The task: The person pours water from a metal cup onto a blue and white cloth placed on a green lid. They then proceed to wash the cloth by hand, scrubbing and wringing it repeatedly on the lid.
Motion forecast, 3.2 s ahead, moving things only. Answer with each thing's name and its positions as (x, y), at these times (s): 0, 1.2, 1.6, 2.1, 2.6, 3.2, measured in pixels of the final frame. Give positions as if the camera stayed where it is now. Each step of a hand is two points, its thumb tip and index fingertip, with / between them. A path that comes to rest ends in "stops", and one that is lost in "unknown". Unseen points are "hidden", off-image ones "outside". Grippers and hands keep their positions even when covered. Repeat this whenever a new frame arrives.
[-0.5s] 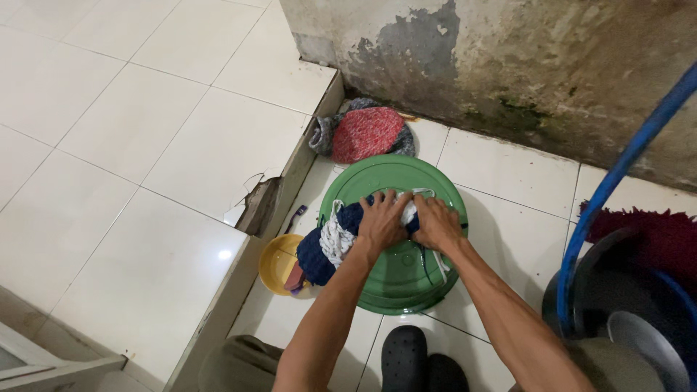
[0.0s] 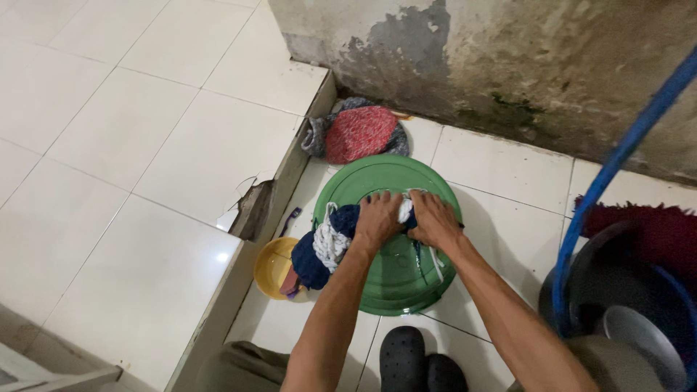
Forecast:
blue and white cloth: (351, 224) (351, 224) (353, 222) (354, 223) (355, 225) (365, 216)
left hand: (402, 224)/(399, 198) (409, 227)/(414, 193) (410, 224)/(413, 193) (416, 234)/(421, 192) (413, 215)/(420, 194) (369, 237)/(357, 198)
right hand: (411, 235)/(411, 194) (421, 228)/(424, 196) (419, 235)/(427, 191) (427, 238)/(432, 193) (430, 227)/(433, 199) (421, 237)/(437, 197)

